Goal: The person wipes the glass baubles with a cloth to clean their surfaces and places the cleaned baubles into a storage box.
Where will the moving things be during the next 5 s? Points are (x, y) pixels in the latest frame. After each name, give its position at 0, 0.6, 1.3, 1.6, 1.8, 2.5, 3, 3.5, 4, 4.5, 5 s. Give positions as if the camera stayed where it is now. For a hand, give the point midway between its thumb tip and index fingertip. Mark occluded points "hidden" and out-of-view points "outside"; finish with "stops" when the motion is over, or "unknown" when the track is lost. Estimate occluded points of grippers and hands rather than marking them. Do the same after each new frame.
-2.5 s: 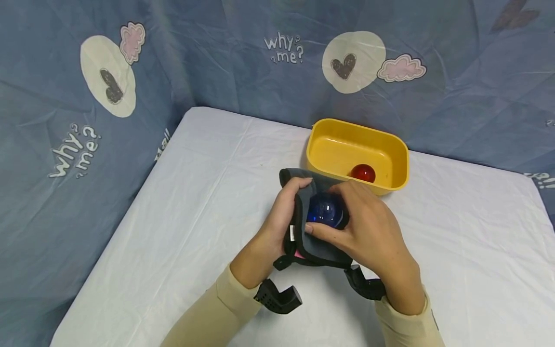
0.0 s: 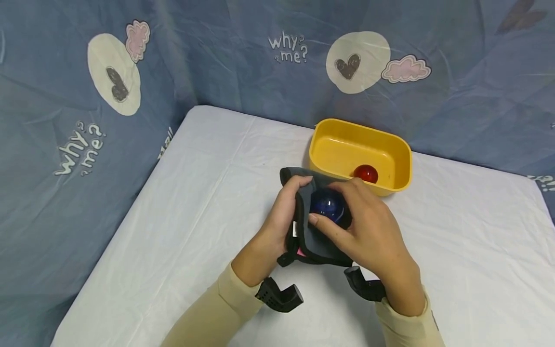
folded gray cloth: (316, 224) (315, 221) (312, 221) (310, 219) stops

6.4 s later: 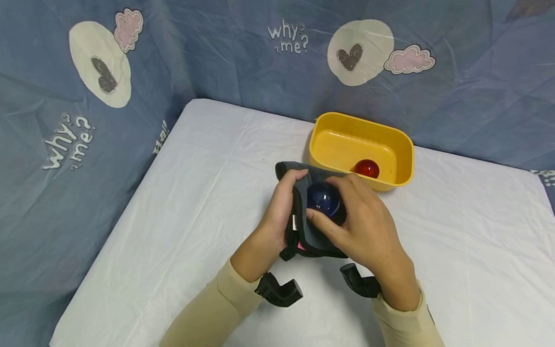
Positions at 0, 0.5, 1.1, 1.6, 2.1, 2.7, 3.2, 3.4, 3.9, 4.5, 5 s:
blue glass ball: (323, 200) (324, 200) (325, 200) (326, 201) (320, 198) (324, 200) (324, 205) (339, 193) (391, 155) (353, 145) (340, 155)
folded gray cloth: (312, 218) (312, 219) (312, 220) (313, 218) (308, 211) (312, 218) (311, 215) (315, 207) (307, 197) stops
left hand: (308, 174) (308, 174) (307, 176) (309, 176) (307, 172) (308, 175) (306, 174) (301, 170) (282, 164) (285, 161) (287, 162)
right hand: (309, 198) (309, 199) (309, 199) (311, 200) (305, 197) (307, 199) (309, 198) (330, 186) (379, 147) (339, 146) (328, 159)

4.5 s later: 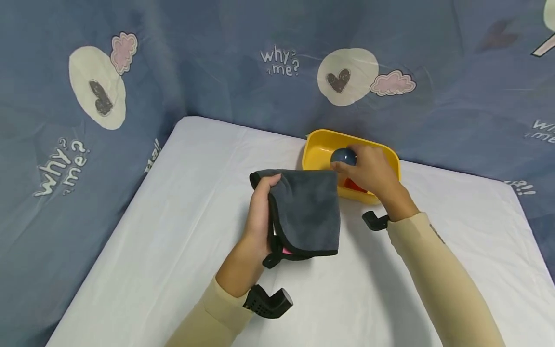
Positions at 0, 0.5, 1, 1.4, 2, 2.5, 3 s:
blue glass ball: (343, 160) (332, 169) (333, 172) (336, 179) stops
folded gray cloth: (303, 213) (304, 214) (304, 214) (302, 213) (280, 237) (259, 247) (256, 243)
left hand: (280, 178) (283, 179) (282, 179) (281, 178) (266, 201) (244, 215) (244, 221)
right hand: (330, 161) (320, 173) (323, 175) (329, 159) (383, 219) (404, 227) (403, 230)

